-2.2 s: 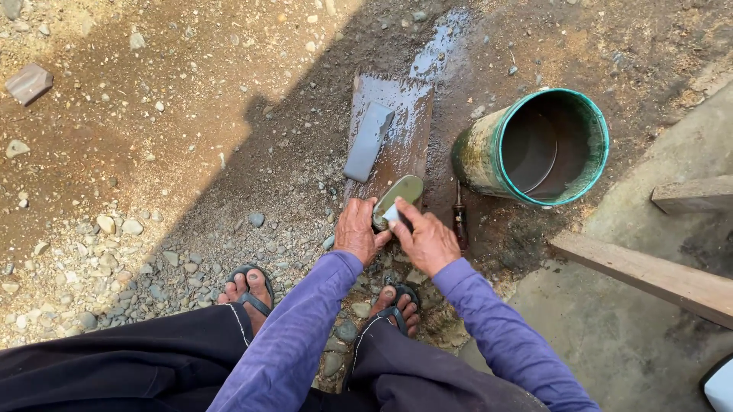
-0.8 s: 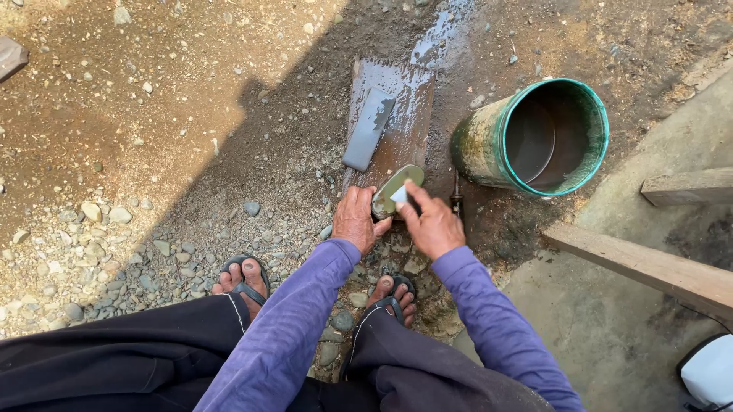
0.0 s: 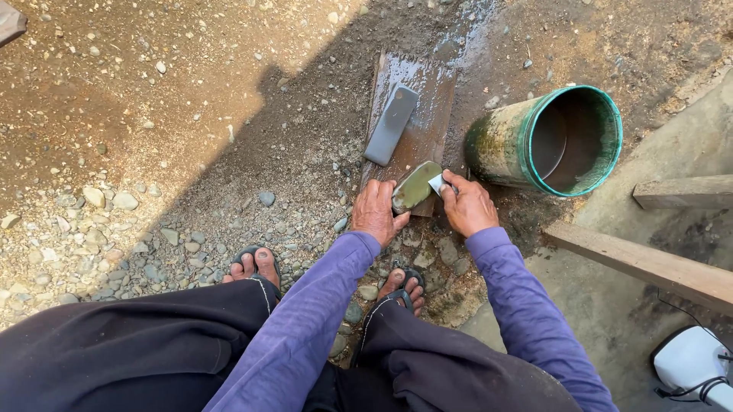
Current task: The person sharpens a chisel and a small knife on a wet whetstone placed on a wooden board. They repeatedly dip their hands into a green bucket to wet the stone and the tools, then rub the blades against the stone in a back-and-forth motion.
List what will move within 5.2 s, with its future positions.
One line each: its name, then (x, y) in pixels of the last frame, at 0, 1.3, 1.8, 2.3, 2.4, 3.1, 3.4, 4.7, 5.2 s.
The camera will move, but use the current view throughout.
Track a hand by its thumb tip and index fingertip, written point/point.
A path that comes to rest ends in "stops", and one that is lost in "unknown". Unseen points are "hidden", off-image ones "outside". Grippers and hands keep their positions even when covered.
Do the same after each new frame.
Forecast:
wide chisel with wooden handle: (449, 195) (456, 232) (458, 225) (465, 196) (478, 224) (424, 216) (425, 211) (453, 195) (461, 219)
right hand: (444, 188)/(447, 173) (406, 209)/(420, 192) (407, 204)/(421, 187) (456, 167)/(461, 169) (477, 167)/(459, 182) (409, 208)/(424, 189) (407, 210)/(419, 190) (436, 191)/(448, 175) (450, 182)/(449, 171)

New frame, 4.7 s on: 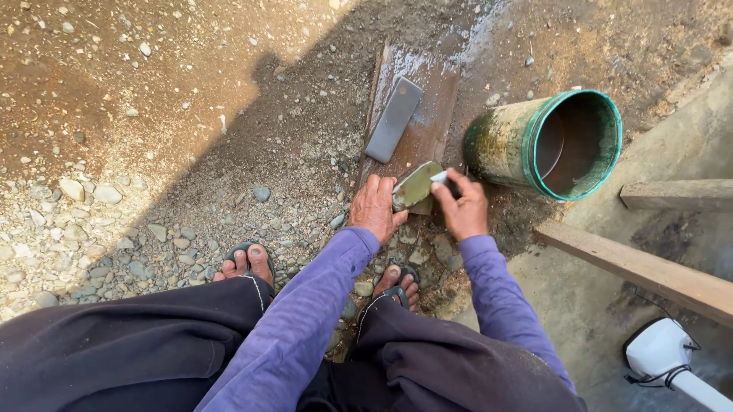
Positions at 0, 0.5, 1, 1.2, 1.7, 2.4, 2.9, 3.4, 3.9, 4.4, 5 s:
wide chisel with wooden handle: (452, 192) (460, 218) (481, 207) (470, 236) (446, 206) (592, 165) (607, 181) (550, 267) (499, 268) (499, 273) (497, 275)
left hand: (405, 215)/(393, 180) (402, 211)/(390, 173) (390, 188)/(390, 182) (390, 188)/(391, 182) (391, 190)/(392, 183) (408, 210)/(404, 176) (435, 198)/(415, 168) (476, 211)/(467, 197) (508, 239)/(508, 214) (521, 246)/(524, 218) (519, 247)/(522, 220)
right hand: (436, 188)/(448, 172) (451, 180)/(450, 168) (432, 188)/(441, 168) (407, 235)/(411, 209) (444, 177)/(452, 184) (539, 148)/(546, 137) (578, 145)/(576, 143) (557, 232)/(542, 216) (509, 239)/(489, 226) (510, 247)/(490, 233) (510, 246)/(488, 231)

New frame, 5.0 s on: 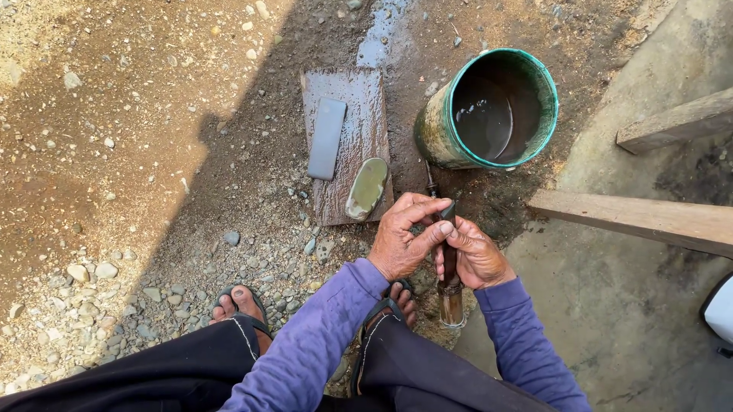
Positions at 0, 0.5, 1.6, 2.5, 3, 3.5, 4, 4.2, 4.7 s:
wide chisel with wooden handle: (449, 265) (449, 255) (447, 245) (433, 264) (387, 198) (390, 242) (378, 228) (383, 232) (389, 227)
left hand: (448, 231)/(447, 203) (440, 225)/(445, 198) (431, 215)/(434, 214) (410, 204)/(420, 216) (335, 212)/(371, 238) (350, 200)/(377, 222) (351, 204)/(377, 223) (352, 205)/(379, 224) (354, 202)/(383, 220)
right hand: (451, 233)/(433, 223) (444, 229)/(432, 220) (426, 233)/(424, 225) (436, 228)/(411, 227) (376, 209)/(386, 178) (351, 211)/(369, 192) (340, 193)/(361, 187) (344, 187)/(361, 181) (354, 188)/(372, 187)

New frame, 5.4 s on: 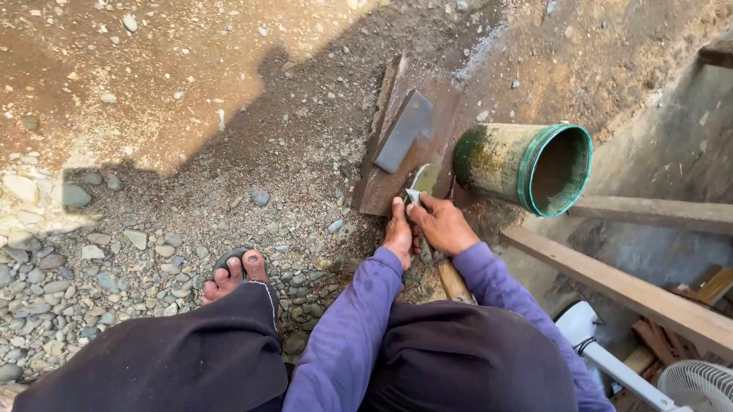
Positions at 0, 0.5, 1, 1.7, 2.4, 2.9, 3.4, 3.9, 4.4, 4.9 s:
wide chisel with wooden handle: (438, 250) (447, 220) (435, 243) (445, 227) (454, 225) (451, 241) (459, 236) (443, 203) (437, 211) (446, 203)
oval green whetstone: (420, 188) (417, 189) (418, 185) (416, 188) (418, 189) (419, 187) (417, 189) (434, 198) (433, 192) (433, 192)
left hand: (396, 198)/(419, 221) (393, 198)/(416, 222) (395, 197)/(416, 223) (395, 198)/(419, 223) (395, 198)/(419, 223) (395, 196)/(418, 223) (393, 204)/(398, 217) (427, 229)/(412, 186) (419, 221)/(411, 188) (420, 222)/(410, 189)
right hand: (415, 201)/(422, 191) (423, 179)/(429, 171) (414, 198)/(423, 184) (421, 185)/(426, 178) (425, 186)/(430, 181) (422, 200)/(428, 193) (463, 198)/(449, 201) (441, 202)/(445, 180) (434, 210)/(440, 183) (438, 208)/(445, 182)

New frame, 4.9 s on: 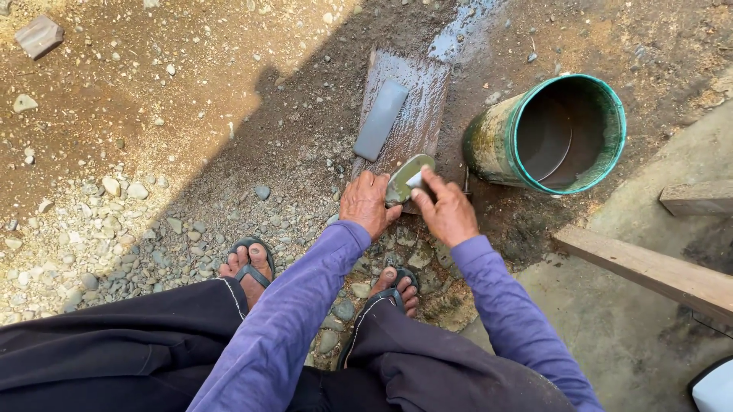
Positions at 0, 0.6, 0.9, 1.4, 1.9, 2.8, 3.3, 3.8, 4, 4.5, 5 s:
wide chisel with wooden handle: (427, 191) (418, 203) (418, 204) (415, 203) (426, 196) (417, 208) (453, 233) (467, 213) (466, 214) (451, 223) (468, 223)
left hand: (400, 211)/(386, 178) (396, 212)/(385, 175) (396, 211)/(385, 175) (394, 213)/(384, 177) (396, 213)/(383, 182) (395, 212)/(383, 182) (396, 213)/(383, 178) (379, 192)/(384, 186) stops
right hand: (415, 196)/(426, 170) (414, 201)/(424, 175) (412, 199)/(421, 174) (410, 198)/(421, 172) (412, 199)/(422, 175) (410, 201)/(423, 176) (450, 192)/(446, 181) (420, 182)/(435, 165) (408, 188)/(425, 170) (394, 202)/(410, 187) (410, 195)/(428, 183)

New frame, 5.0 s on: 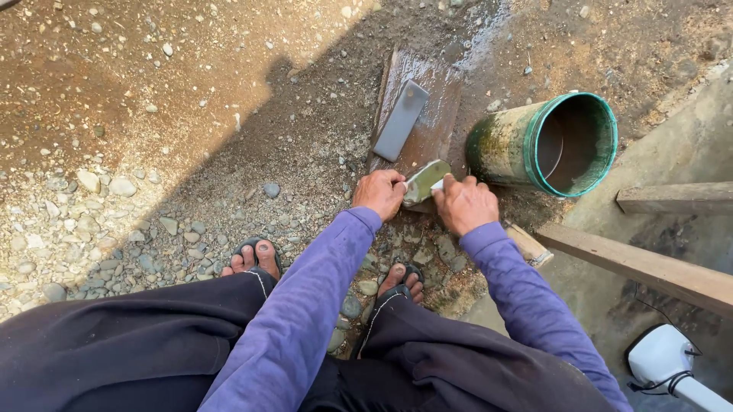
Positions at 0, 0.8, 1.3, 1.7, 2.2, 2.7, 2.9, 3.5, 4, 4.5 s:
wide chisel with wooden handle: (490, 221) (478, 282) (482, 284) (482, 285) (482, 286) (480, 283) (480, 280) (476, 279) (471, 277) (435, 233)
left hand: (403, 186)/(403, 181) (506, 257)/(509, 226) (511, 262)/(514, 236) (511, 264)/(516, 238) (513, 263)/(515, 241) (510, 261)/(513, 240) (501, 253)/(506, 229) (483, 249)/(487, 228) (483, 245)/(482, 219) (419, 165)/(411, 151)
right hand: (434, 194)/(449, 182) (506, 237)/(486, 238) (509, 242)/(488, 243) (510, 242)/(486, 243) (512, 242)/(489, 241) (511, 241)/(488, 240) (510, 240)/(486, 240) (503, 241)/(477, 233) (494, 235)/(472, 233) (442, 203)/(437, 214)

